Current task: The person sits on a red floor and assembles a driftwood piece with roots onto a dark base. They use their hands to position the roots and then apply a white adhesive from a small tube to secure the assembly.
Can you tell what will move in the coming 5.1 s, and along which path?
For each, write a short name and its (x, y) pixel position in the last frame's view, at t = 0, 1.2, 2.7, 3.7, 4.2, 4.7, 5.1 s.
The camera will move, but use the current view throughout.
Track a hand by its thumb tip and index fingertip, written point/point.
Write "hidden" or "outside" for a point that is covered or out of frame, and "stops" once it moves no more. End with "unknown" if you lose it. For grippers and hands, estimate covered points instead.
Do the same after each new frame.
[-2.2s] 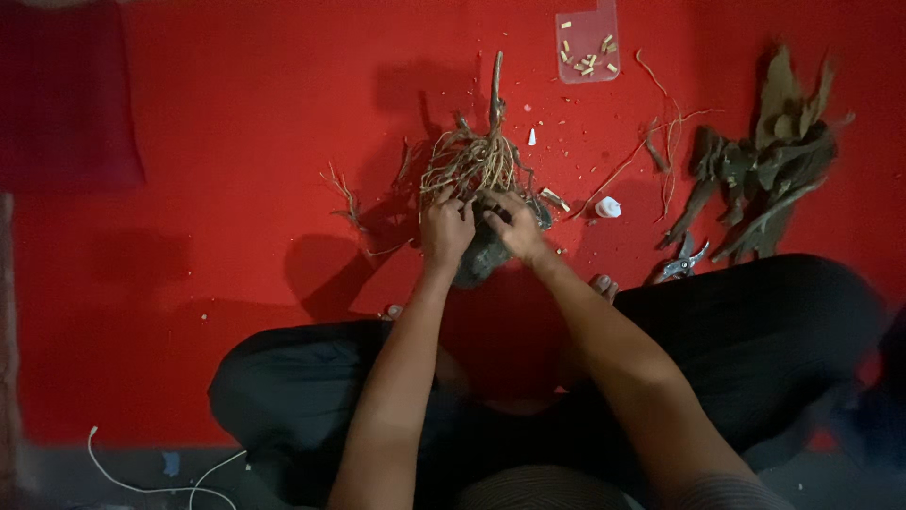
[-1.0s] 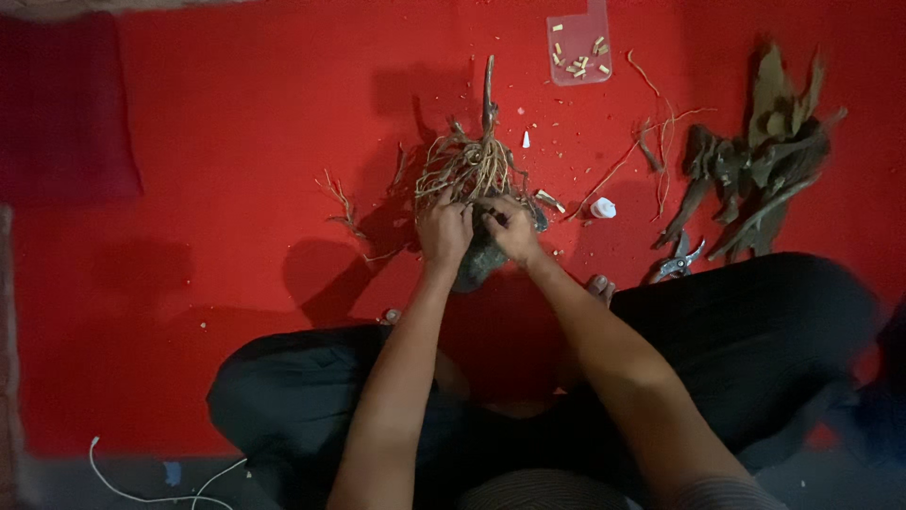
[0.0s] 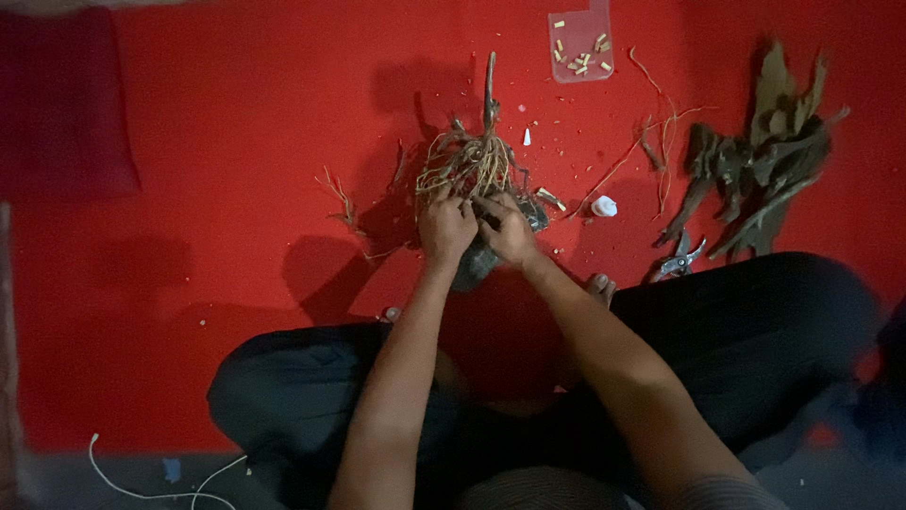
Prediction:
right hand: (480, 219)/(475, 196) (479, 221)/(474, 197) (484, 219)/(478, 194) (582, 197)/(617, 176) (581, 203)/(622, 193) (542, 187)/(555, 174) (531, 197)/(542, 195)

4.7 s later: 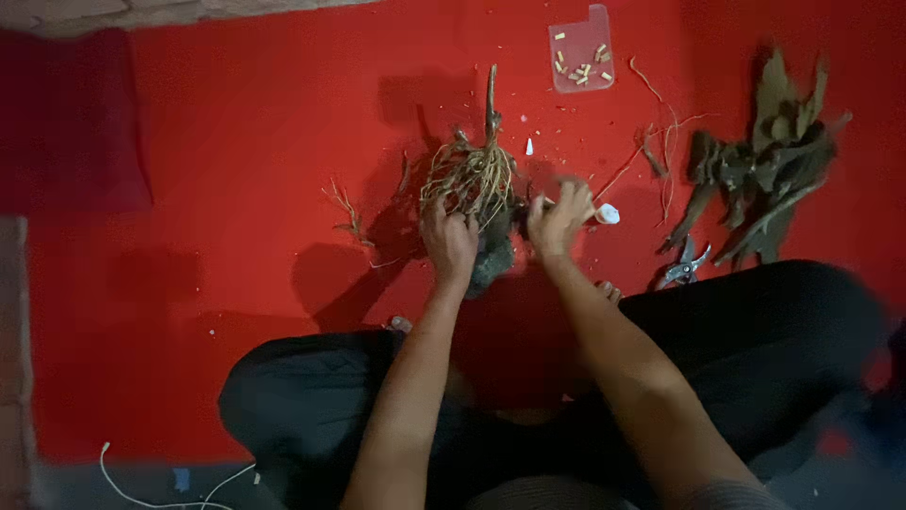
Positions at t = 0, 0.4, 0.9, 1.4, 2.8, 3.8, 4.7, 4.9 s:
right hand: (543, 197)/(556, 183) (533, 206)/(543, 204) (506, 207)/(508, 204) (484, 208)/(483, 200) (473, 212)/(471, 215) (471, 212)/(473, 223) (481, 208)/(480, 214) (497, 212)/(495, 220)

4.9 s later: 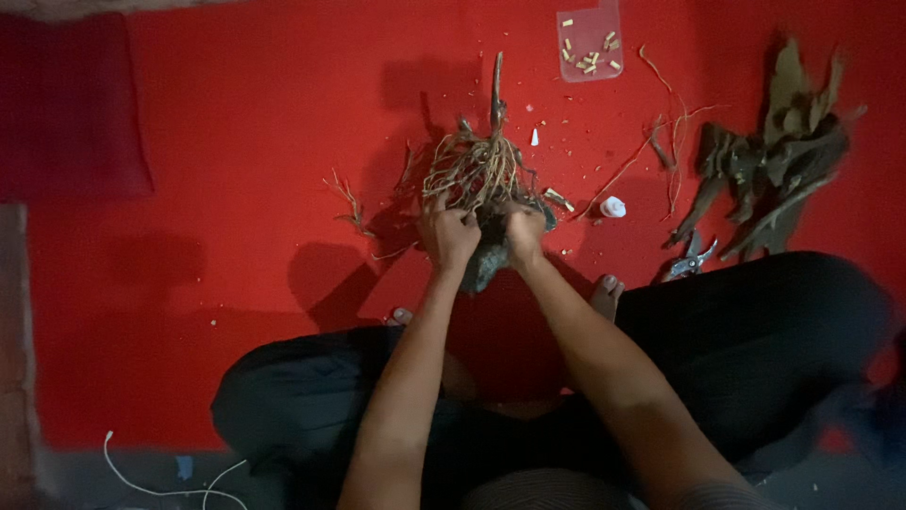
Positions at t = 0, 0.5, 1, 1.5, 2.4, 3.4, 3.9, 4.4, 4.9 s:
right hand: (502, 205)/(501, 212) (501, 209)/(499, 214) (498, 209)/(495, 211) (488, 211)/(485, 203) (480, 220)/(479, 205) (483, 210)/(483, 214) (486, 206)/(482, 207) (485, 208)/(482, 204) (505, 200)/(499, 192)

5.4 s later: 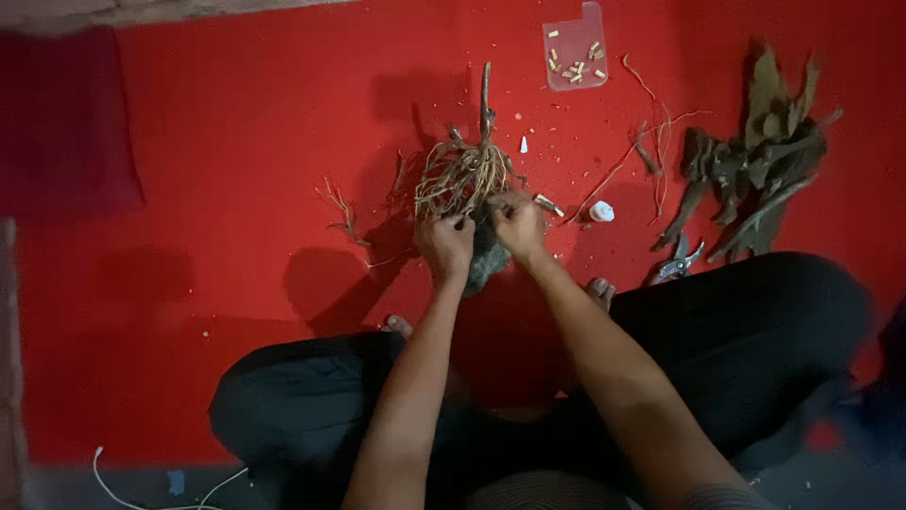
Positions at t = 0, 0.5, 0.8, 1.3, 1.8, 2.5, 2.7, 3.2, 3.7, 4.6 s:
small white glue bottle: (602, 211) (602, 210) (602, 210) (603, 212) (563, 150) (528, 190) (525, 187) (498, 197) (489, 203) (484, 205)
left hand: (462, 219)/(465, 220) (459, 218)/(466, 226) (463, 220)/(466, 223) (462, 222)/(464, 219) (459, 220)/(465, 228) (457, 221)/(460, 238) (454, 221)/(459, 243) (458, 222)/(462, 236) (460, 219)/(463, 225) (458, 221)/(458, 234)
right hand: (497, 210)/(489, 200) (567, 195)/(599, 172) (583, 219)/(626, 207) (615, 205)/(606, 204) (556, 156)/(567, 140) (530, 206)/(530, 190) (526, 204)/(526, 182) (509, 207)/(505, 194) (503, 201)/(499, 197) (497, 201)/(495, 198)

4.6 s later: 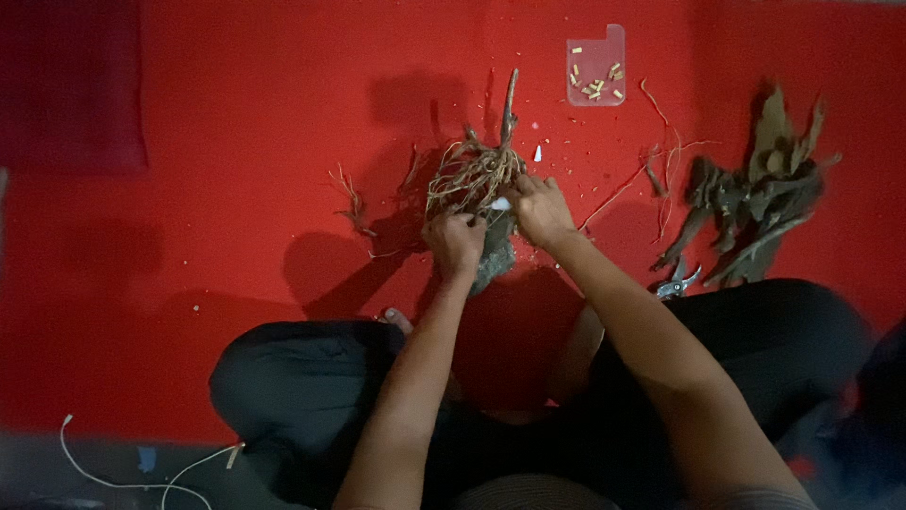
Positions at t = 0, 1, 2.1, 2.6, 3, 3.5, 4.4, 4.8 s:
small white glue bottle: (501, 204) (505, 201) (603, 221) (604, 222) (605, 221) (605, 224) stops
left hand: (473, 218)/(472, 230) (471, 221)/(475, 237) (473, 218)/(475, 229) (473, 218)/(476, 225) (473, 215)/(475, 224) (473, 215)/(477, 235) (476, 218)/(471, 211) (413, 217)/(411, 216)
right hand: (512, 203)/(510, 200) (518, 207)/(511, 198) (606, 219)/(613, 223) (610, 223)/(610, 230) (598, 218)/(620, 223) (597, 208)/(627, 213) (507, 237)/(509, 237) (501, 223)/(506, 226)

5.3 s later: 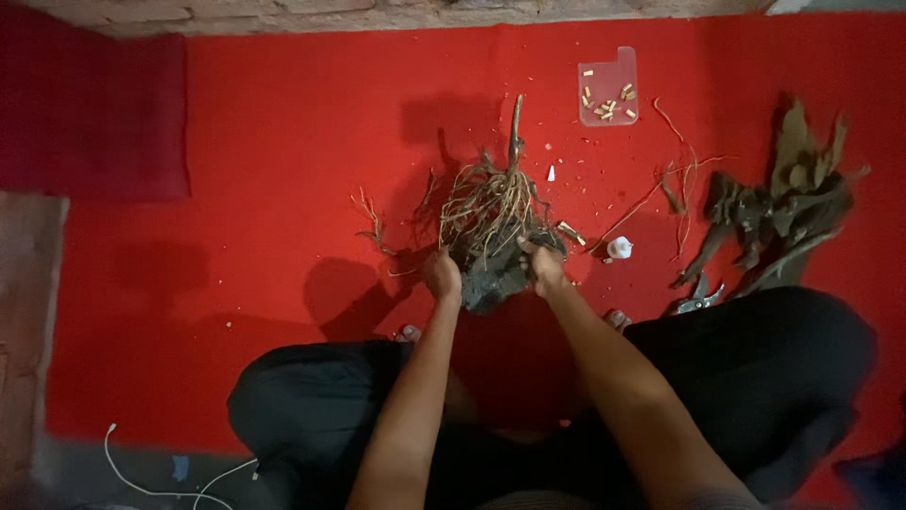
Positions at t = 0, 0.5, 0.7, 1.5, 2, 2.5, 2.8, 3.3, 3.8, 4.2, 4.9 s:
driftwood and root sculpture on dark base: (493, 213) (487, 187) (494, 150) (541, 128) (537, 126) (528, 126) (523, 123) (529, 124) (516, 119) (527, 126) (541, 128)
left hand: (443, 248)/(442, 249) (426, 228)/(426, 225) (431, 212)/(412, 196) (427, 232)/(446, 183) (452, 234)/(456, 188) (425, 251)/(422, 217) (428, 243)/(441, 207) (479, 248)/(449, 211) (381, 212)/(463, 152) (358, 209)/(439, 150) (395, 226)/(465, 182)
right hand: (519, 239)/(524, 242) (520, 208)/(525, 201) (535, 166)/(540, 160) (596, 156)/(590, 159) (593, 155)/(593, 166) (587, 161)/(584, 161) (596, 163)/(581, 175) (593, 153)/(581, 158) (597, 148)/(561, 142) (606, 172)/(599, 168) (579, 201)/(620, 188)

